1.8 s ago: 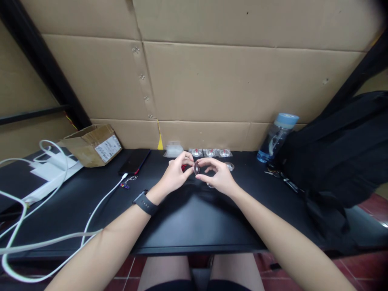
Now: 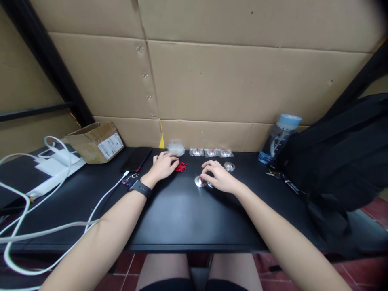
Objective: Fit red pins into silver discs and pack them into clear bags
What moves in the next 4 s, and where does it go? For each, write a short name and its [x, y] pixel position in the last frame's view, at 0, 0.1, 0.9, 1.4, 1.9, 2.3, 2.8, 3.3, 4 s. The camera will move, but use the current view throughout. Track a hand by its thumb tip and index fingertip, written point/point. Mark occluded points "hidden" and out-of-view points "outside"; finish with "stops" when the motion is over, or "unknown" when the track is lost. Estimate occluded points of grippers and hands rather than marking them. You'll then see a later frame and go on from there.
silver disc with red pin: [210, 184] [210, 184] [213, 182] [212, 173] [204, 170] [204, 167] [214, 177] [215, 171] [212, 172]
silver disc: [199, 181] [200, 181] [203, 181] [200, 173] [200, 170] [201, 167] hidden hidden hidden
red pin: [202, 179] [203, 179] [203, 180] [198, 172] [196, 167] [196, 166] hidden hidden hidden
clear plastic bag: hidden hidden [203, 166] [203, 166] [203, 166] [203, 166] [203, 166] [209, 177] [202, 168]
left hand: [180, 161]/[181, 162] [178, 161]/[179, 160] [205, 182]/[206, 180] [197, 171]/[196, 176] [198, 166]/[198, 169] [198, 165]/[198, 169] [203, 180]/[203, 176] [201, 193]/[208, 189] [205, 189]/[208, 185]
right hand: [202, 175]/[204, 177] [203, 173]/[205, 173] [215, 182]/[215, 183] [213, 171]/[213, 173] [203, 167]/[205, 164] [204, 165]/[201, 161] [212, 184]/[207, 173] [213, 180]/[212, 170] [207, 182]/[210, 173]

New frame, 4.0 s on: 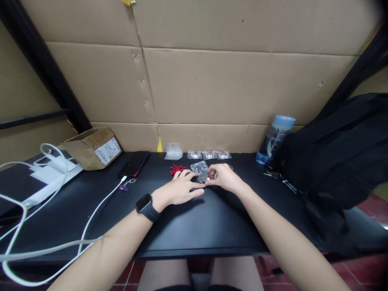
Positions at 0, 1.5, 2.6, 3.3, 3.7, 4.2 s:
silver disc with red pin: [210, 175] [203, 172] [202, 173] [206, 154] hidden hidden
clear plastic bag: [201, 171] [201, 172] [201, 173] [204, 153] stops
left hand: [204, 192]/[207, 188] [197, 174]/[193, 180] [192, 174]/[194, 163] [176, 162]/[179, 154] [176, 165]/[181, 165] [182, 166]/[185, 170]
right hand: [206, 185]/[208, 176] [209, 173]/[212, 177] [205, 175]/[205, 165] [210, 154]/[211, 149] [211, 152]/[213, 151] [226, 174]/[225, 166]

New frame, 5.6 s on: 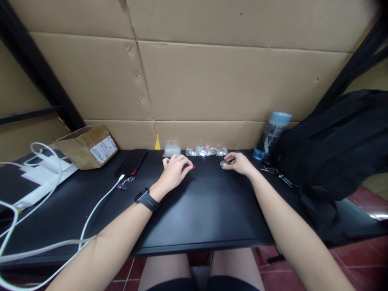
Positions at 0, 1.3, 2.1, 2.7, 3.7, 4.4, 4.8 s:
silver disc: [226, 163] [197, 164] [195, 168] [196, 168] [202, 166] [200, 165] [198, 163]
left hand: [192, 166]/[191, 168] [195, 166]/[196, 166] [194, 168]/[194, 169] [196, 167]/[195, 168] [198, 165]/[199, 165] [198, 165]/[199, 165] [193, 164]/[196, 166]
right hand: [224, 168]/[224, 160] [197, 170]/[198, 163] [196, 178]/[197, 167] [199, 169]/[199, 167] [202, 163]/[202, 165] [202, 163]/[202, 164] [200, 170]/[202, 163]

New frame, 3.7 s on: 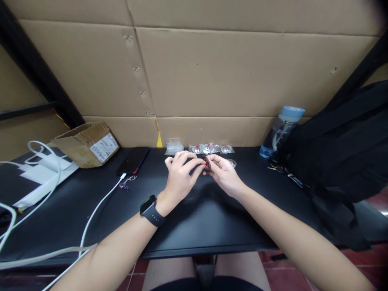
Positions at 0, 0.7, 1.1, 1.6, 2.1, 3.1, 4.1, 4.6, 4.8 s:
left hand: [202, 164]/[204, 164] [202, 164]/[203, 164] [197, 163]/[200, 165] [199, 165]/[199, 161] [201, 164]/[194, 163] [200, 165]/[198, 164] [203, 165]/[198, 157] [200, 165]/[192, 159] [201, 165]/[190, 160]
right hand: [207, 162]/[206, 164] [208, 162]/[207, 163] [205, 170]/[207, 162] [204, 174]/[209, 161] stops

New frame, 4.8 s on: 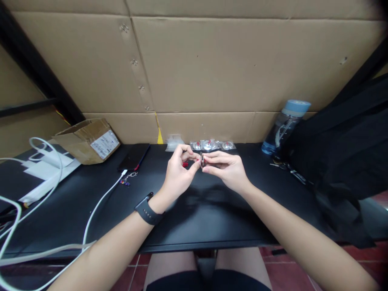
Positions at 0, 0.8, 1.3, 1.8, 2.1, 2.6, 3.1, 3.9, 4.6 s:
left hand: [201, 161]/[191, 156] [204, 164]/[189, 156] [204, 165]/[192, 159] [209, 170]/[208, 156] [207, 171]/[207, 158] [206, 171]/[206, 158] [207, 169]/[207, 156] [206, 163]/[198, 154] [203, 164]/[204, 157]
right hand: [203, 172]/[204, 159] [205, 167]/[204, 166] [206, 165]/[204, 169] [211, 162]/[209, 165] [210, 164]/[209, 166] [209, 162]/[209, 168] [206, 161]/[207, 165] [207, 163]/[205, 161] [207, 164]/[206, 165]

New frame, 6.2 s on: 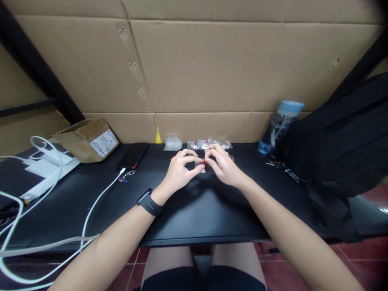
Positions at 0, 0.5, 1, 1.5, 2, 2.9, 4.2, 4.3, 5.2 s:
silver disc: [203, 167] [208, 176] stops
red pin: [204, 163] [211, 172] stops
silver disc: hidden hidden [229, 158] [213, 153] [198, 157] [198, 158] [194, 175] stops
red pin: hidden hidden [183, 163] [191, 156] [194, 156] [196, 158] [194, 172] stops
left hand: [204, 166]/[205, 164] [174, 158]/[176, 157] [183, 161]/[183, 164] [191, 157]/[190, 157] [198, 159]/[198, 159] [198, 160]/[199, 159] [194, 172]/[194, 174] [194, 174]/[194, 176] [183, 164]/[183, 165]
right hand: [207, 159]/[206, 162] [211, 167]/[212, 171] [228, 162]/[225, 157] [212, 160]/[210, 149] [198, 167]/[200, 152] [197, 169]/[200, 156] [222, 161]/[222, 154] [226, 164]/[225, 159] [228, 163]/[227, 155]

